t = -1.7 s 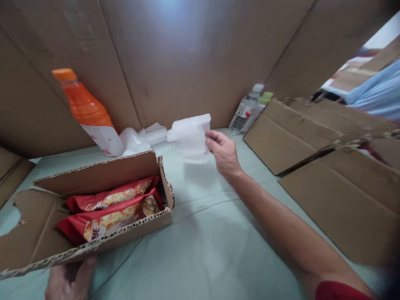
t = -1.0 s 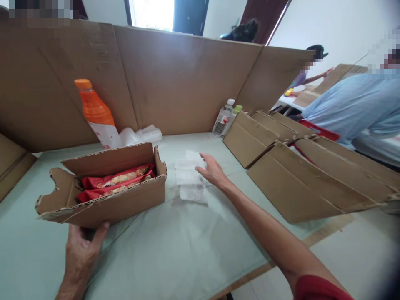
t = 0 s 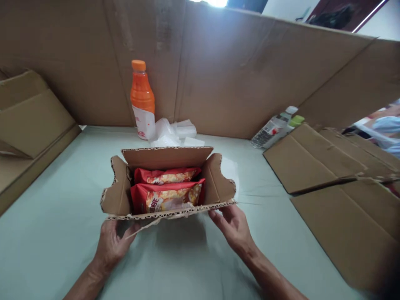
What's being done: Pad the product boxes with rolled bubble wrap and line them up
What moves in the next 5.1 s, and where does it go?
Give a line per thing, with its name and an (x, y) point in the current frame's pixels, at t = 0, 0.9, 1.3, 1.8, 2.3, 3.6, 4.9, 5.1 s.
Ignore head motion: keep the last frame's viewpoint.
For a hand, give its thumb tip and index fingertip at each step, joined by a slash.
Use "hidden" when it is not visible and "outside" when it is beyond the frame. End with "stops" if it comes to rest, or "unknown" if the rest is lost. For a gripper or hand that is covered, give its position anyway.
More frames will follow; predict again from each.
cardboard box with red snack packs: (169, 188) (142, 179) (148, 189) stops
bubble wrap sheet: (230, 172) (225, 186) (207, 253) (200, 264) (202, 272) (188, 292) (213, 231) (229, 168)
left hand: (136, 220)/(131, 217) (126, 207)/(110, 193) outside/(178, 267) (179, 291)/(181, 254) outside/(194, 296) outside/(172, 288) (118, 265)/(94, 248) (110, 216)/(100, 191)
right hand: (210, 210)/(206, 201) (228, 217)/(217, 209) outside (226, 295)/(215, 284) outside (196, 281)/(196, 263) (226, 253)/(221, 242) (235, 191)/(241, 182)

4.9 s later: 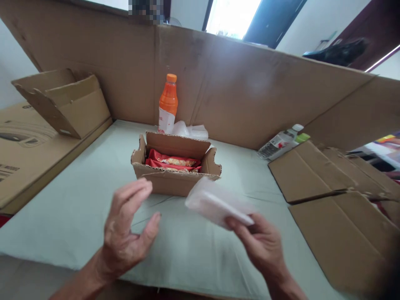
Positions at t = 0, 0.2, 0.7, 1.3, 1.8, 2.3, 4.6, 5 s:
cardboard box with red snack packs: (176, 168) (176, 168) (173, 167) (174, 165) (172, 165) (175, 168) (3, 138) (49, 143)
bubble wrap sheet: (217, 205) (235, 161) (179, 173) (174, 177) (169, 173) (179, 172) hidden hidden
left hand: (154, 209)/(154, 185) (150, 179)/(158, 157) (151, 190)/(159, 183) (150, 187)/(156, 178) (148, 181)/(153, 168) (145, 180)/(138, 165) unknown
right hand: (226, 216)/(223, 210) (237, 173)/(242, 169) (195, 175)/(197, 179) (186, 175)/(184, 183) (185, 173)/(178, 177) (202, 189)/(207, 175) (72, 153)/(75, 139) (116, 190)/(114, 180)

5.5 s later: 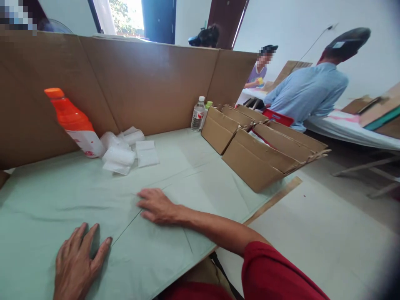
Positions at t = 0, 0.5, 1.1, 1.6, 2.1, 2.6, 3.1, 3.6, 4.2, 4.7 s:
cardboard box with white snack packs: (259, 160) (226, 172) (172, 192) (153, 206) (131, 180) (132, 186) (133, 182) (130, 181) (118, 182) (111, 184)
long bubble wrap strip: hidden hidden hidden hidden hidden hidden hidden (121, 135) (164, 154) (165, 162)
left hand: (104, 239)/(96, 227) (104, 238)/(97, 226) (102, 247)/(92, 228) (110, 256)/(106, 238) (108, 214)/(98, 209) (103, 218)/(100, 211) (103, 217)/(100, 210) (102, 215)/(97, 206) (104, 216)/(95, 209) (105, 216)/(92, 210)

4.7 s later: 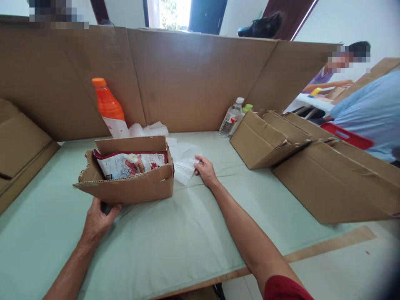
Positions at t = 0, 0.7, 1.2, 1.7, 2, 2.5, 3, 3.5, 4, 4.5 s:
cardboard box with white snack packs: (130, 173) (130, 173) (124, 173) (125, 174) (131, 173) (131, 173) (132, 160) (126, 163) stops
bubble wrap sheet: (171, 144) (171, 144) (171, 144) (171, 149) (187, 173) (191, 206) (191, 206) (184, 201) (173, 238) (172, 229)
long bubble wrap strip: (184, 164) (188, 165) (189, 151) (189, 148) stops
left hand: (119, 203)/(110, 194) (119, 202)/(110, 196) (118, 203)/(108, 201) (117, 203)/(110, 198) (119, 203)/(111, 196) (117, 202)/(110, 199) (119, 194)/(104, 180) (112, 197)/(102, 183) (165, 261)/(173, 250) (166, 261)/(174, 252)
right hand: (194, 164)/(194, 157) (202, 161)/(198, 157) (195, 140)/(191, 132) (175, 156)/(171, 156) (195, 171)/(185, 172) (179, 196)/(174, 181) (168, 182)/(164, 168) (190, 209)/(186, 202) (178, 238)/(170, 235) (198, 231)/(183, 221)

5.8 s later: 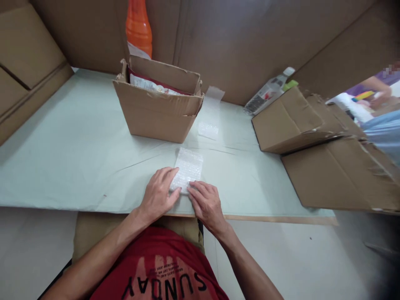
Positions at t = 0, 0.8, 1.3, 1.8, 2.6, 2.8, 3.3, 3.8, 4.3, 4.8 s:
cardboard box with white snack packs: (159, 102) (159, 102) (159, 102) (159, 102) (159, 102) (159, 102) (159, 102) (159, 102) (162, 91) (163, 87)
bubble wrap sheet: (188, 171) (184, 178) (184, 177) (185, 180) (181, 183) (175, 185) (175, 185) (213, 52) (152, 95) (152, 85)
left hand: (176, 187)/(180, 170) (171, 185)/(177, 172) (170, 179)/(174, 169) (172, 180)/(175, 170) (168, 184)/(158, 167) (170, 187)/(163, 171) (170, 185)/(167, 168) (136, 101)/(140, 62) (137, 106)/(145, 81) (127, 103)/(114, 69)
right hand: (191, 195)/(184, 190) (192, 198)/(187, 193) (187, 191)/(187, 179) (192, 185)/(190, 179) (192, 186)/(187, 181) (186, 190)/(182, 186) (182, 189)/(180, 186) (219, 88)/(220, 94) (168, 104)/(165, 108) (213, 73)/(208, 75)

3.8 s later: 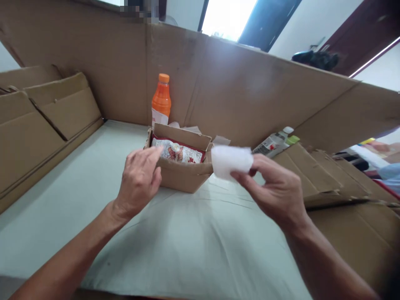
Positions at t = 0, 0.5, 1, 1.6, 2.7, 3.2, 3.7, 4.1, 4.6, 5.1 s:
cardboard box with white snack packs: (180, 160) (179, 157) (180, 157) (200, 160) (120, 152) (105, 120) (98, 115) (97, 115) stops
bubble wrap sheet: (231, 162) (168, 156) (171, 155) (171, 155) (171, 155) hidden hidden hidden hidden hidden
left hand: (156, 170)/(166, 148) (156, 172)/(167, 157) (147, 168)/(142, 147) (172, 172)/(165, 155) (116, 197)/(99, 178) (103, 150)/(96, 142) (102, 147)/(98, 140) stops
right hand: (233, 170)/(234, 174) (180, 160)/(177, 163) (223, 146)/(218, 146) (212, 179)/(215, 174) unknown

